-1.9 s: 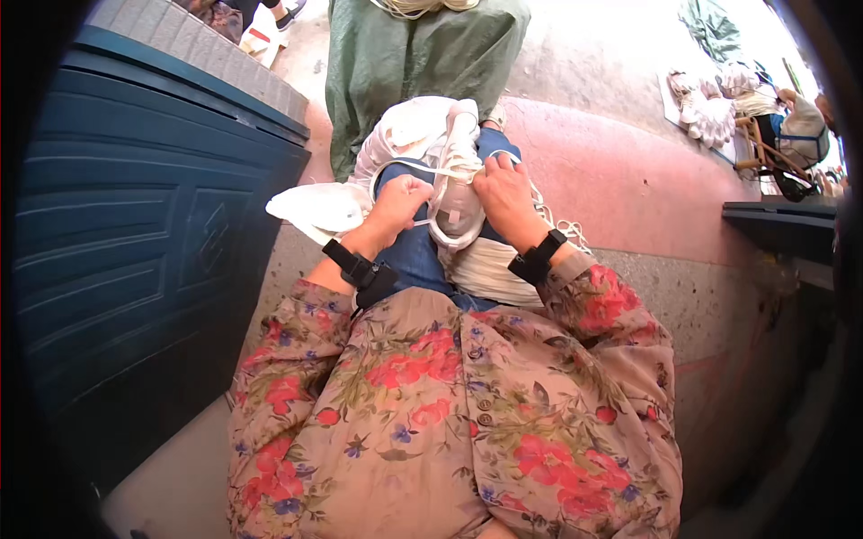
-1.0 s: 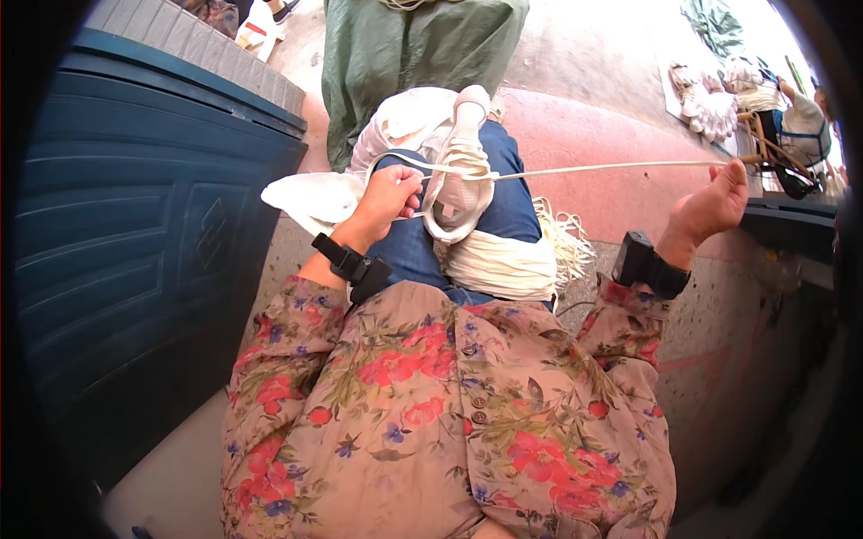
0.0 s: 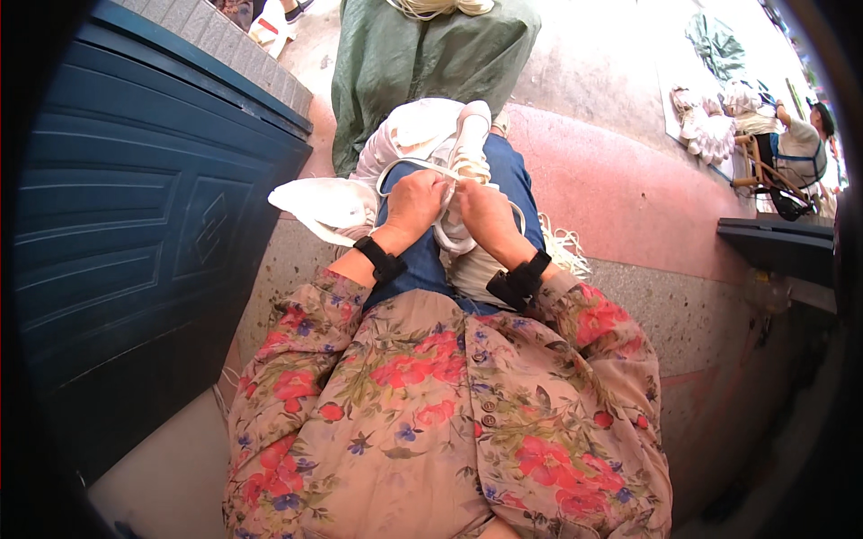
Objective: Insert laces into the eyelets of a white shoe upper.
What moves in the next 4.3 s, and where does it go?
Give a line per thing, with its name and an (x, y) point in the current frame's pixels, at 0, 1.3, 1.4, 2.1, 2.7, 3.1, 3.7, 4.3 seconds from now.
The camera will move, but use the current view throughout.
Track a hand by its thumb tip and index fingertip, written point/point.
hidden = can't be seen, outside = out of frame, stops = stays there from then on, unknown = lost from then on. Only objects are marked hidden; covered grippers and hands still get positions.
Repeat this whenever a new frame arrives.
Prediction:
white shoe upper: (465, 175) (469, 193) (469, 193) (462, 183) stops
cream shoelace: (467, 167) (551, 174) (550, 174) (464, 181) (462, 180) (463, 178) (465, 176) (471, 174)
left hand: (442, 181)/(438, 181) (498, 193)/(504, 180) (517, 209)/(526, 197) (382, 145)/(382, 155) (425, 192)/(421, 194) (431, 197)/(425, 198) (434, 195)/(428, 198) (450, 201)/(449, 199)
right hand: (463, 195)/(466, 192) (614, 168)/(599, 171) (598, 162)/(586, 166) (509, 211)/(503, 209) (491, 209)/(490, 210) (492, 209)/(491, 210) (491, 209)/(492, 207) (487, 206)/(490, 197)

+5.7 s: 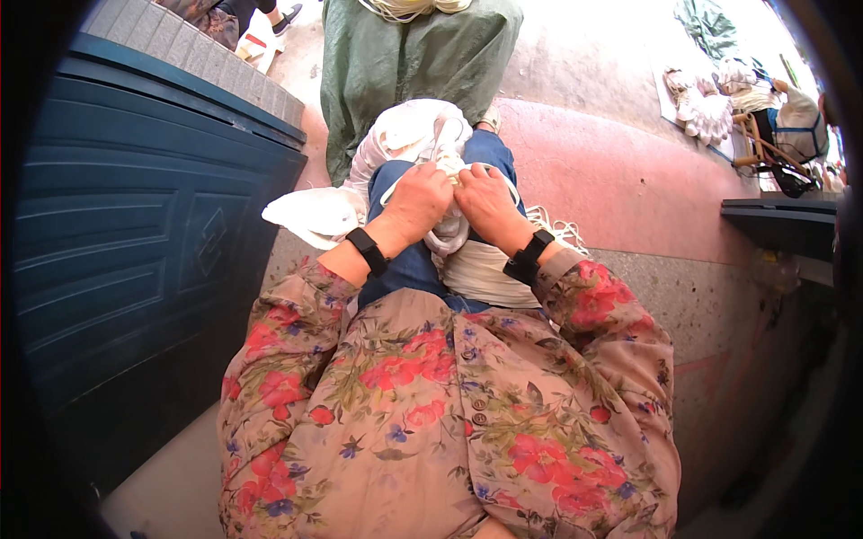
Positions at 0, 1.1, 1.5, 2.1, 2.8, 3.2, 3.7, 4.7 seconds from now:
white shoe upper: (449, 182) (429, 182) stops
cream shoelace: (452, 166) (428, 167) (382, 185) stops
white shoe upper: (314, 214) (314, 214) (328, 227) (292, 208) (347, 190) (357, 198) (381, 171) (395, 144)
stack of white shoe uppers: (399, 137) (399, 137) (399, 137) (399, 137) (399, 137) (359, 233) (338, 191) (310, 197)
left hand: (443, 196)/(441, 194) (457, 137)/(450, 133) (291, 230)/(276, 226) (295, 161)/(287, 147) (345, 275)/(331, 274) (358, 285)/(365, 287) (298, 219)/(308, 215) (233, 204)/(240, 203)
right hand: (468, 202)/(467, 201) (477, 132)/(476, 132) (525, 158)/(521, 151) (463, 191)/(465, 190) (380, 202)/(385, 208) (387, 223)/(386, 222) (430, 161)/(419, 161) (420, 164)/(408, 166)

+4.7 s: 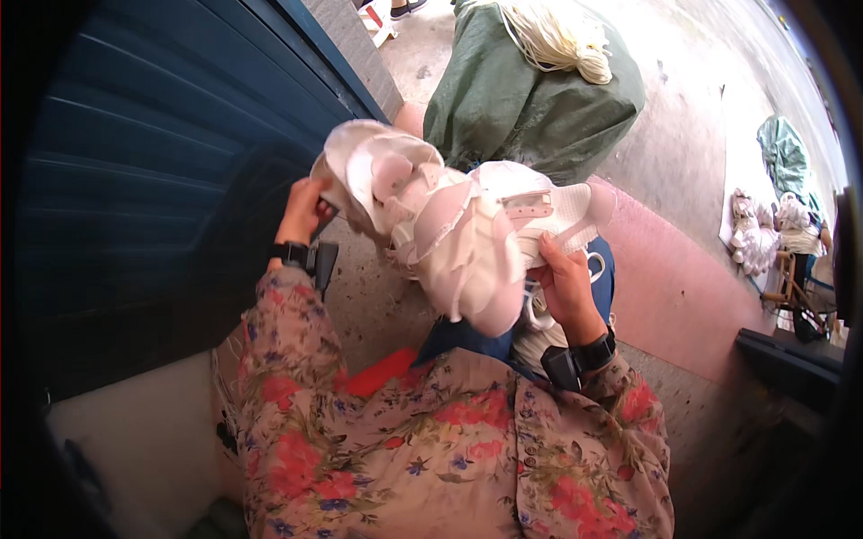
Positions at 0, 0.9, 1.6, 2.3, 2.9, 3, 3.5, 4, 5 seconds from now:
white shoe upper: (550, 218) (529, 234) (550, 245) (571, 229) (548, 236) (549, 234) (557, 239) (553, 232) (551, 243)
stack of white shoe uppers: (411, 209) (447, 180) (466, 174) (468, 203) stops
left hand: (328, 180)/(334, 181) (454, 223)/(447, 182) (463, 173)/(464, 153) (514, 271)/(529, 256) (490, 251)/(501, 240) (491, 249)/(502, 239) (522, 292)/(550, 274) (523, 292)/(548, 285) (530, 270)/(537, 260)
right hand: (547, 235)/(530, 229) (519, 253)/(510, 239) (574, 267)/(561, 252) (609, 229)/(596, 225) (578, 262)/(564, 252) (578, 258)/(565, 248) (576, 263)/(562, 250) (560, 273)/(571, 266) (582, 299)/(582, 295)

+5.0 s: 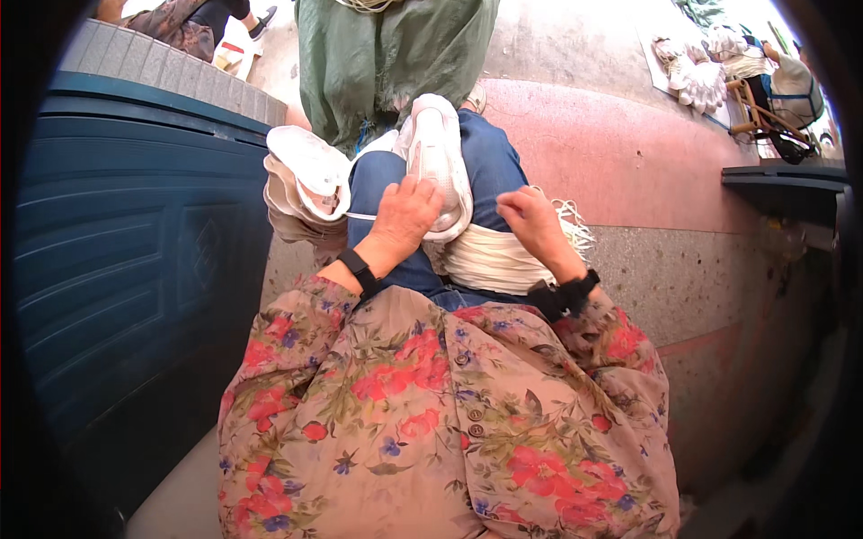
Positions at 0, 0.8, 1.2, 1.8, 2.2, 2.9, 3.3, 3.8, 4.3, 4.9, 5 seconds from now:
cream shoelace: hidden hidden (535, 97) (457, 150) (439, 148) (428, 148) (423, 142) (425, 146) (432, 139) (448, 145) (457, 139)
left hand: (430, 205)/(431, 191) (440, 216)/(449, 199) (418, 189)/(423, 184) (428, 153)/(414, 145) (430, 150)/(416, 143) (427, 150)/(414, 140) (415, 148)/(414, 139) (100, 266)/(100, 261) (124, 216)/(128, 217) (377, 170)/(380, 170) (380, 170)/(382, 171)
right hand: (501, 207)/(500, 203) (483, 224)/(480, 221) outside (465, 148)/(459, 144) (446, 148)/(446, 148) (443, 152)/(442, 149) (430, 146)/(427, 133) (618, 177)/(614, 180) (739, 179)/(735, 167) (524, 145)/(517, 135) (583, 135)/(572, 129)

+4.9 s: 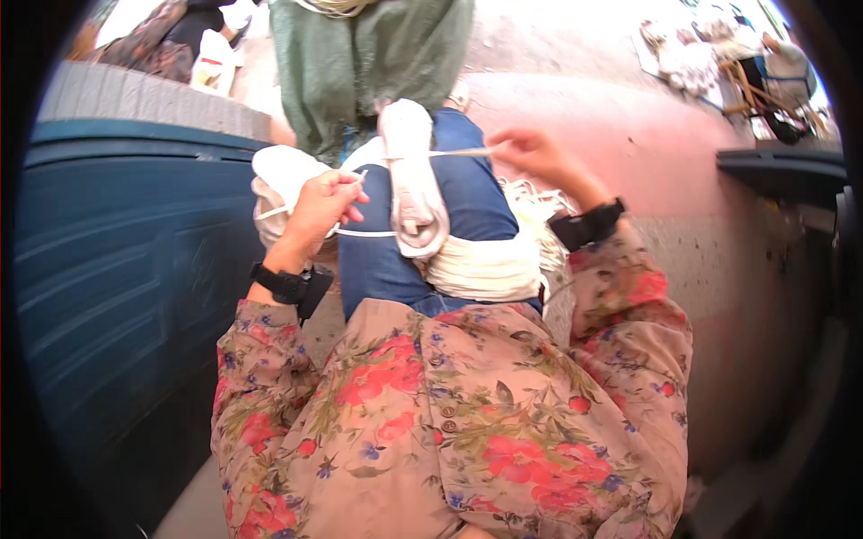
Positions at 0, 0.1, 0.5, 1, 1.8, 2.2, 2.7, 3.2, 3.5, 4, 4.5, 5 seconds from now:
cream shoelace: (425, 155) (432, 150) (454, 147) (429, 153) (415, 156) (405, 154) (410, 155) (400, 156) (396, 155) (389, 155) (401, 156) (413, 158)
left hand: (356, 186)/(360, 184) (359, 185)/(362, 186) (375, 185)/(376, 186) (406, 161)/(412, 169) (409, 156)/(414, 157) (386, 169)/(388, 175) (394, 166)/(393, 166) (400, 178)/(385, 166) (397, 178)/(384, 165) (397, 178)/(388, 168) (397, 171)/(391, 176) (407, 187)/(407, 170)
right hand: (503, 149)/(495, 138) (561, 136)/(551, 130) (776, 184)/(778, 166) (485, 162)/(478, 158) (430, 158)/(429, 157) (425, 167)/(439, 164) (435, 161)/(437, 160) (432, 170)/(426, 165) (422, 167)/(416, 164) (403, 168)/(406, 164) (408, 182)/(407, 179) (425, 190)/(429, 182)

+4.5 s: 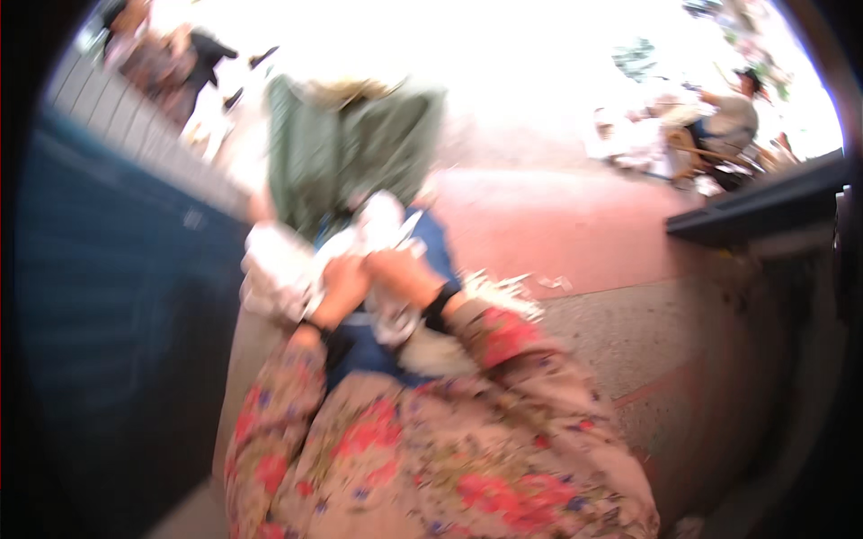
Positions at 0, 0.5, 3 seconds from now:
left hand: (368, 263)/(362, 267) (379, 279)/(380, 264) (398, 241)/(397, 237)
right hand: (379, 274)/(377, 271) (394, 281)/(397, 275) unknown

